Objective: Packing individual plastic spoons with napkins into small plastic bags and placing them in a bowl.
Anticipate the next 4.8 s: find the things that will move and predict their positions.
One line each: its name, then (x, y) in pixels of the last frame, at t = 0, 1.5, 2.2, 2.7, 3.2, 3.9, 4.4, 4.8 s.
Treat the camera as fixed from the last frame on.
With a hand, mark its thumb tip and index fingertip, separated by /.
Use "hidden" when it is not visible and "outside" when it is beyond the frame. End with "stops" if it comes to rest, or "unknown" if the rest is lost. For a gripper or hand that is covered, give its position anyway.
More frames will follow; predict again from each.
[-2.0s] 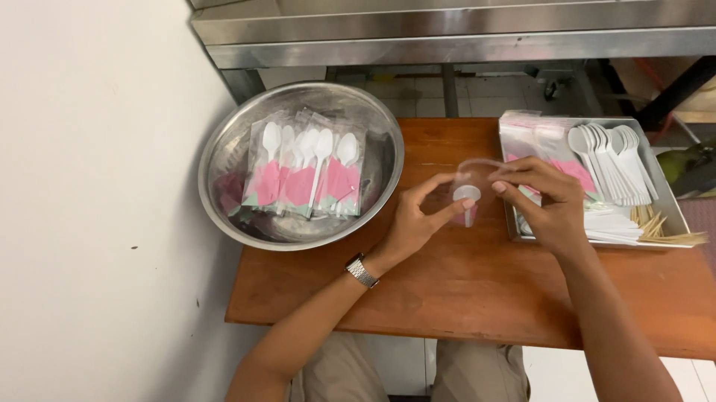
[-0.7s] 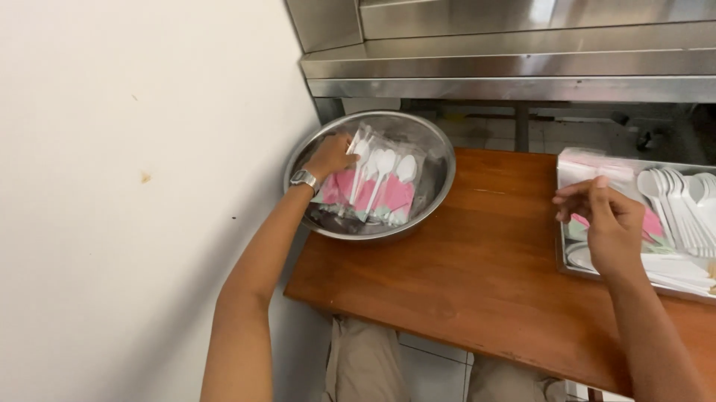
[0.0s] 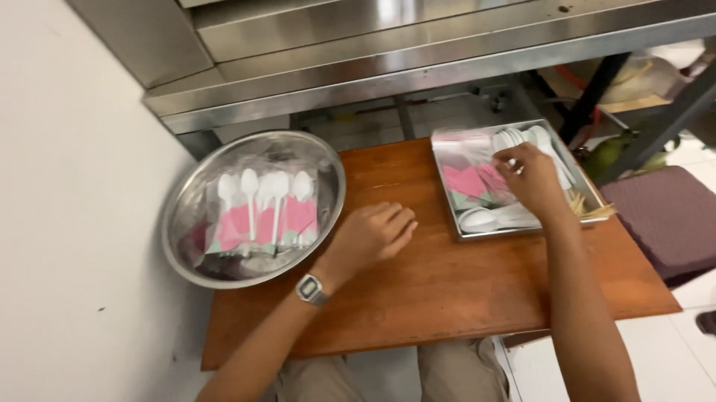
clear plastic bag with pink napkin: (492, 176) (371, 195) (382, 229) (387, 233) (396, 238) (398, 243) stops
white plastic spoon: hidden hidden hidden hidden (534, 126) (442, 170) (432, 182) (430, 189)
left hand: (413, 228)/(409, 221) (390, 198)/(401, 195) (395, 202)/(402, 206) (397, 204)/(402, 206) (399, 217)/(401, 213) (414, 228)/(408, 215) stops
right hand: (500, 166)/(496, 155) (377, 232)/(379, 225) (545, 163)/(552, 160) (554, 168)/(547, 164) (504, 146)/(538, 119) (431, 193)/(468, 135) (435, 184)/(456, 136) (435, 182)/(442, 144)

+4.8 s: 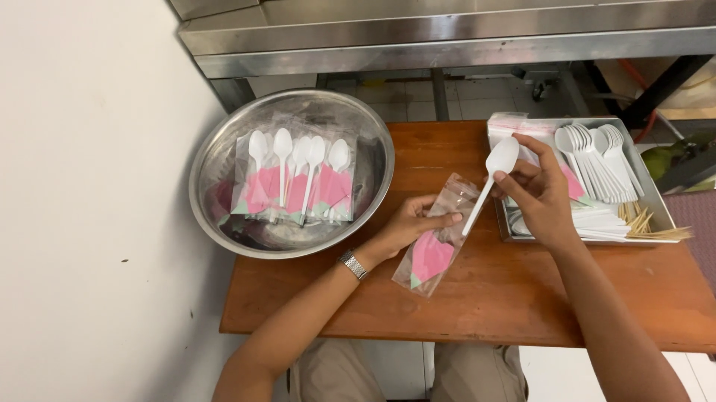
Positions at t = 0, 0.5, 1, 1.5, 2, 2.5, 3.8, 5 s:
clear plastic bag with pink napkin: (439, 237) (436, 237) (432, 240) (435, 238) (435, 231) (433, 229) (424, 227) (421, 229)
white plastic spoon: (490, 184) (480, 194) (466, 206) (464, 214) (456, 223) (438, 229) (426, 228) (423, 231)
left hand: (458, 221)/(460, 205) (460, 223)/(460, 208) (458, 219)/(457, 205) (458, 216)/(456, 201) (457, 212)/(453, 199) (457, 212)/(452, 195) (439, 193)/(436, 194) (436, 196)/(435, 198)
right hand: (498, 177)/(515, 135) (490, 189)/(502, 144) (485, 186)/(485, 157) (479, 192)/(473, 167) (474, 192)/(469, 180) (477, 189)/(477, 179) (671, 213)/(635, 211) (671, 200)/(673, 206)

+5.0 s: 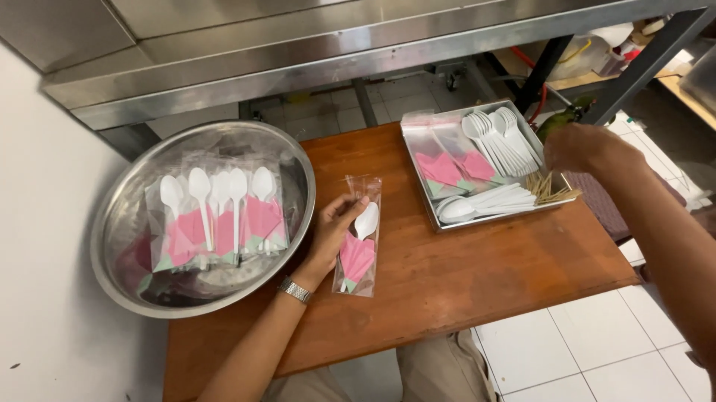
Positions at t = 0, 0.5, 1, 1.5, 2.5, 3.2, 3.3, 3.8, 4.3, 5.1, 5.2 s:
clear plastic bag with pink napkin: (359, 237) (361, 225) (363, 217) (372, 219) (367, 214) (375, 205) (373, 205) (374, 203) (385, 217) (233, 198) (262, 203)
white plastic spoon: (361, 239) (360, 230) (360, 224) (370, 227) (358, 220) (369, 206) (366, 206) (371, 207) (376, 221) (228, 199) (264, 207)
wooden toothpick: hidden (435, 141) (389, 147) (408, 158) (382, 193) (383, 206) (378, 207) (382, 215) (386, 222) hidden hidden
left hand: (365, 202)/(365, 204) (352, 190)/(362, 195) (362, 200)/(368, 187) (373, 203)/(374, 197) (382, 208)/(373, 190) (363, 204)/(363, 179) (361, 203)/(362, 178) (358, 204)/(362, 195) (373, 206)/(374, 187) (228, 177)/(214, 165) (248, 185)/(233, 165)
right hand: (564, 161)/(567, 166) (440, 136)/(450, 142) (409, 156)/(400, 151) (423, 149)/(420, 148) (387, 179)/(384, 174) (385, 188)/(386, 187) (390, 181)/(391, 181) (389, 197)/(384, 185) (387, 187)/(402, 191) (405, 156)/(399, 180) (402, 159)/(397, 181)

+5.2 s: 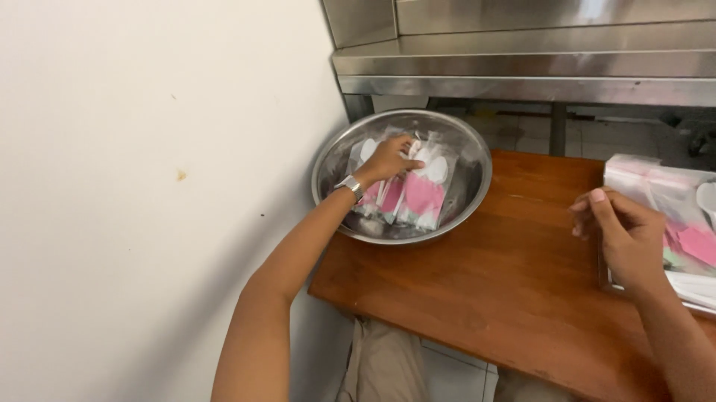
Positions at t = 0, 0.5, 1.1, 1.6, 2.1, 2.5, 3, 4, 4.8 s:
clear plastic bag with pink napkin: hidden hidden (673, 223) (669, 226) (581, 196) (520, 239) (529, 235) (524, 232) (528, 242)
white plastic spoon: hidden hidden hidden hidden hidden hidden hidden (673, 253) (667, 189)
left hand: (425, 166)/(419, 146) (475, 125)/(471, 111) (536, 240)/(529, 238) (535, 238)/(529, 238) (536, 203)/(542, 195) (518, 219)/(525, 224) (532, 214)/(540, 215) (527, 215)/(535, 223) (544, 235)/(550, 229)
right hand: (593, 192)/(575, 213) (672, 171)/(641, 195) (667, 231)/(671, 224) (685, 229)/(686, 230) (558, 216)/(563, 214) (652, 187)/(658, 184) (678, 242)/(672, 235) (647, 231)/(644, 233) (697, 176)/outside

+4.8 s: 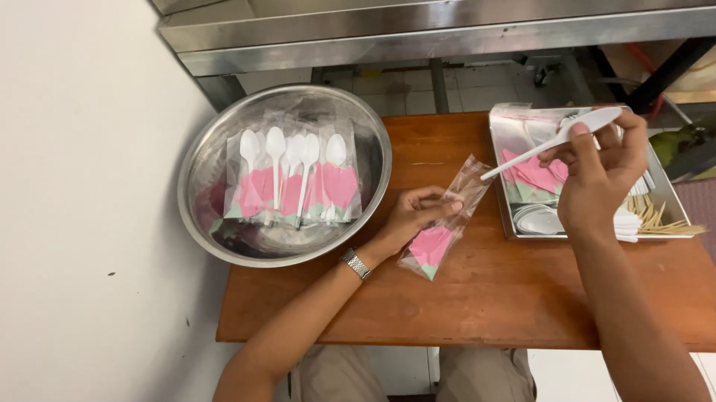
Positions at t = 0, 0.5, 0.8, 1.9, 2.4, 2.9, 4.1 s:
white plastic spoon: (554, 142) (501, 169) (493, 176) (459, 207) (451, 220) stops
left hand: (458, 210)/(461, 201) (459, 213)/(460, 207) (459, 213)/(460, 206) (453, 199)/(453, 193) (452, 198)/(451, 192) (450, 198)/(446, 196) (449, 193)/(435, 206)
right hand: (577, 125)/(597, 122) (515, 147)/(524, 124) (507, 154)/(509, 128) (481, 171)/(476, 159) (479, 168)/(473, 171) (597, 128)/(603, 136) (660, 202)/(673, 188)

